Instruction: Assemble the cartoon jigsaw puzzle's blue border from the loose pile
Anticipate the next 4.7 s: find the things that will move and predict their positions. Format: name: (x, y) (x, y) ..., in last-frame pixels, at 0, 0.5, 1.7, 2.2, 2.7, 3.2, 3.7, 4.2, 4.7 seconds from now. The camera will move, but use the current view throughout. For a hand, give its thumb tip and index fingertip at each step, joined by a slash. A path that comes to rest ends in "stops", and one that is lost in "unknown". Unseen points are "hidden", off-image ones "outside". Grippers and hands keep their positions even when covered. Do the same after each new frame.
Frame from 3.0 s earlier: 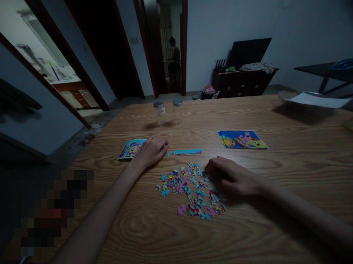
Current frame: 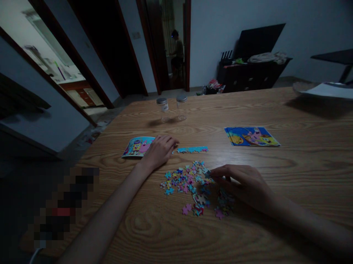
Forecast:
small blue edge piece: (207, 174) (207, 171) (194, 155) (175, 151) (173, 151) (174, 151) (175, 151) stops
left hand: (173, 146)/(178, 145) (167, 150)/(171, 146) (170, 153)/(172, 149) stops
right hand: (216, 176)/(212, 178) (216, 172)/(212, 174) (198, 155)/(196, 156) (178, 150)/(176, 150) (180, 154)/(171, 154) (179, 159)/(171, 158) (176, 161)/(171, 160) (182, 151)/(180, 150) (183, 152)/(179, 151)

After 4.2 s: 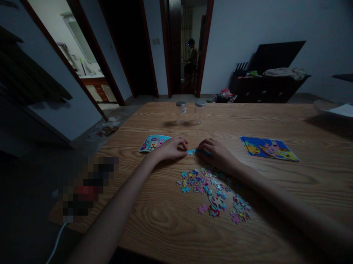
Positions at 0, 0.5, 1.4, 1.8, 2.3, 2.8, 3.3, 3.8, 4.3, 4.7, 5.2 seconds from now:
left hand: (186, 154)/(186, 151) (186, 154)/(187, 151) (186, 153)/(186, 151) (186, 153)/(187, 150) (193, 153)/(198, 154) (194, 161)/(199, 158) (189, 154)/(199, 149) (196, 182)/(200, 169) (209, 181)/(210, 176) (200, 168)/(207, 170) (202, 174)/(207, 176)
right hand: (198, 153)/(196, 152) (199, 154)/(195, 153) (199, 159)/(190, 157) (205, 151)/(194, 150) (223, 169)/(211, 160) (223, 170)/(211, 159) (226, 172)/(213, 162) (222, 182)/(208, 176) (217, 178)/(210, 173) (220, 176)/(215, 176) (220, 180)/(217, 178)

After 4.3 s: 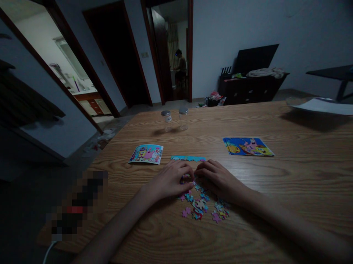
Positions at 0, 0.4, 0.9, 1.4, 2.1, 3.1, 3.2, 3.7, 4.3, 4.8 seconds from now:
left hand: (193, 185)/(193, 180) (184, 173)/(190, 174) (185, 179)/(190, 180) (184, 169)/(183, 171) (180, 163)/(181, 162) (181, 164)/(183, 164) (179, 162)/(181, 162) (177, 159)/(178, 158) (168, 191)/(168, 189) (168, 191)/(168, 187)
right hand: (200, 180)/(193, 177) (201, 178)/(197, 179) (201, 183)/(198, 181) (203, 181)/(200, 181) (206, 167)/(203, 167) (213, 197)/(214, 192) (214, 195)/(214, 193) (212, 194)/(213, 193) (213, 194)/(213, 193) (205, 175)/(204, 177)

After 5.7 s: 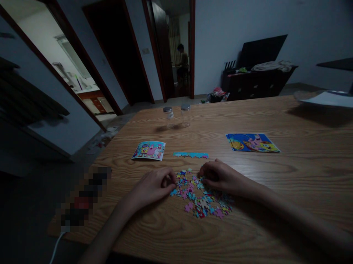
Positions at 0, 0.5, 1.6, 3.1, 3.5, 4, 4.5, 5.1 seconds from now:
yellow patterned puzzle piece: hidden (201, 161) (201, 167) (200, 164) (200, 163) (187, 158) stops
left hand: (172, 186)/(174, 184) (199, 163)/(200, 160) (200, 166)/(200, 164) (199, 168)/(199, 163) (198, 168)/(197, 161) (186, 159)/(184, 156) (187, 162)/(188, 158) (186, 162)/(185, 155)
right hand: (205, 180)/(201, 177) (204, 177)/(205, 177) (205, 166)/(203, 165) (206, 166)/(204, 166) (207, 166)/(205, 166) (211, 164)/(204, 162) (209, 165)/(200, 161) (208, 166)/(201, 161)

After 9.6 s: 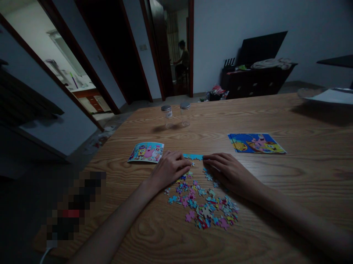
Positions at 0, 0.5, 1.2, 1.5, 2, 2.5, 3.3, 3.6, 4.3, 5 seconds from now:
yellow patterned puzzle piece: (192, 164) (192, 164) (193, 165) (194, 172) stops
purple multicolored puzzle piece: hidden hidden hidden hidden hidden (183, 175) (182, 161) (184, 165) (176, 164) (178, 170)
left hand: (190, 168)/(191, 165) (190, 169)/(191, 168) (190, 168)/(192, 162) (191, 172)/(194, 169) (185, 162)/(188, 165) (179, 180)/(184, 174) (186, 164)/(187, 160) (193, 169)/(184, 163) (181, 165)/(176, 160) (178, 168)/(180, 166)
right hand: (210, 170)/(201, 164) (211, 169)/(201, 164) (212, 169)/(202, 164) (212, 169)/(203, 164) (215, 164)/(206, 163) (215, 167)/(210, 167) (214, 166)/(205, 162) (213, 165)/(204, 159) (216, 165)/(206, 159) (217, 162)/(207, 158)

